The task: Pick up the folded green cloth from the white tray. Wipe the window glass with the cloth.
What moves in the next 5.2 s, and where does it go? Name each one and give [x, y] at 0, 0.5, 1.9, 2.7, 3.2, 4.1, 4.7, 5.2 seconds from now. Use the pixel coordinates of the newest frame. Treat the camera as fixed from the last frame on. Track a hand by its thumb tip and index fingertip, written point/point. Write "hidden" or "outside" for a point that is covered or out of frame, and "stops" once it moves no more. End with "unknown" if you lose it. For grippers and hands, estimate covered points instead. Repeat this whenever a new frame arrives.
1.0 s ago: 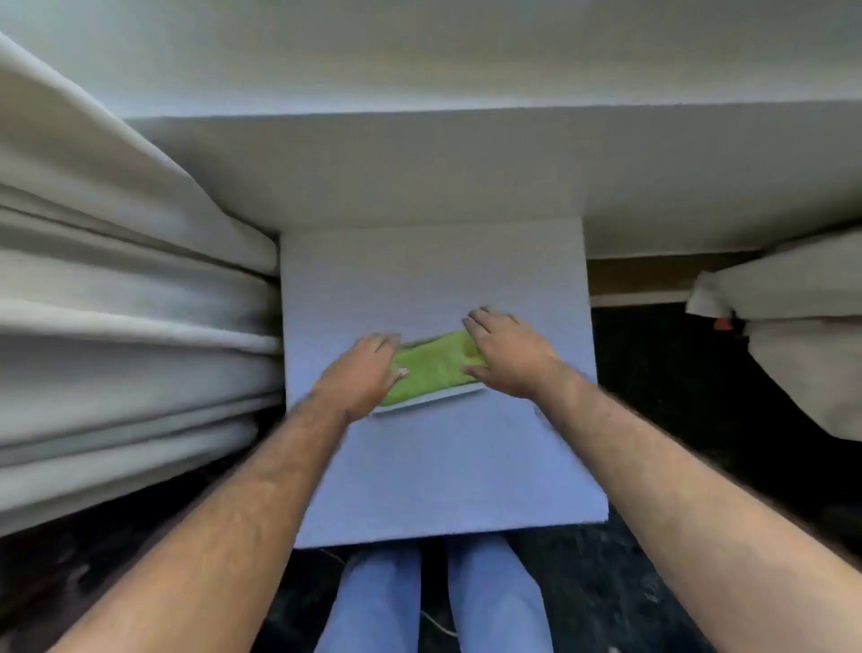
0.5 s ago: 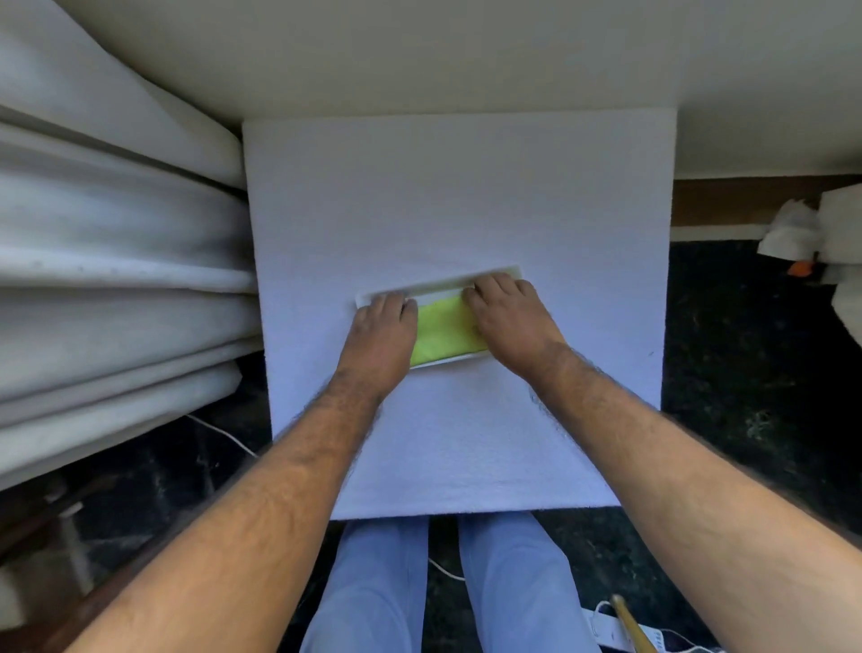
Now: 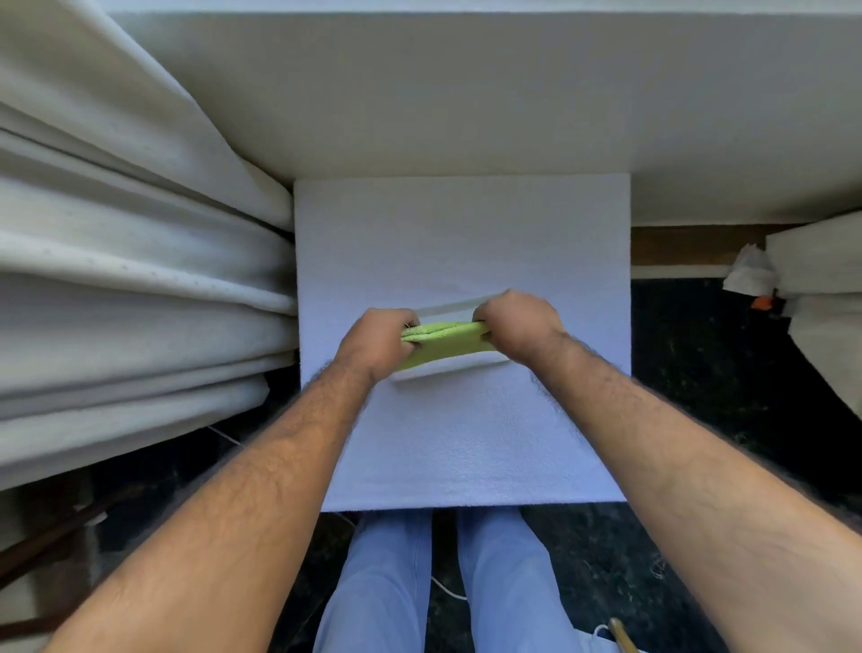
folded green cloth: [446, 341] [474, 121] hidden hidden hidden hidden hidden hidden
left hand: [407, 344]/[415, 335] [366, 153]/[349, 85] unknown
right hand: [498, 329]/[484, 328] [604, 136]/[639, 94] unknown

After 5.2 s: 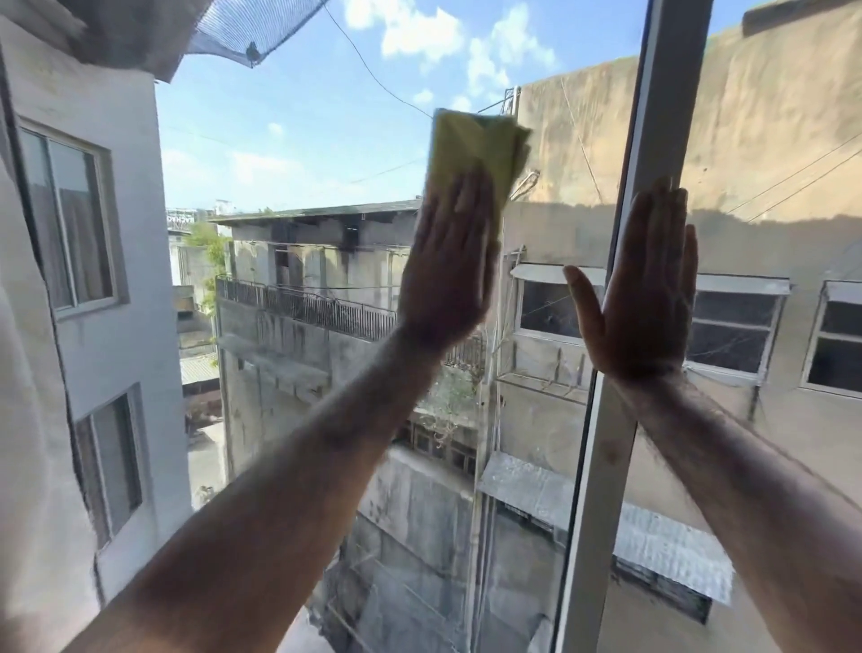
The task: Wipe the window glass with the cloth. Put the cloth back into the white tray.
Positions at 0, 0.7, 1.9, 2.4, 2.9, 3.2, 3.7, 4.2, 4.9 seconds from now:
folded green cloth: [469, 186] [499, 274] [360, 131] [473, 273] [472, 284] [472, 287] [453, 244] [405, 535] outside
left hand: [483, 229]/[475, 180] [498, 318]/[512, 271] [387, 148]/[355, 107] [488, 270]/[477, 233] [440, 232]/[459, 187] [438, 229]/[458, 196] [396, 225]/[372, 221] [342, 515]/[347, 510] outside
right hand: [574, 260]/[659, 194] [578, 258]/[659, 194] [572, 261]/[657, 196] [575, 259]/[660, 196] [572, 260]/[655, 195] [568, 263]/[660, 192] [522, 247]/[541, 253] [467, 526]/[470, 531] outside

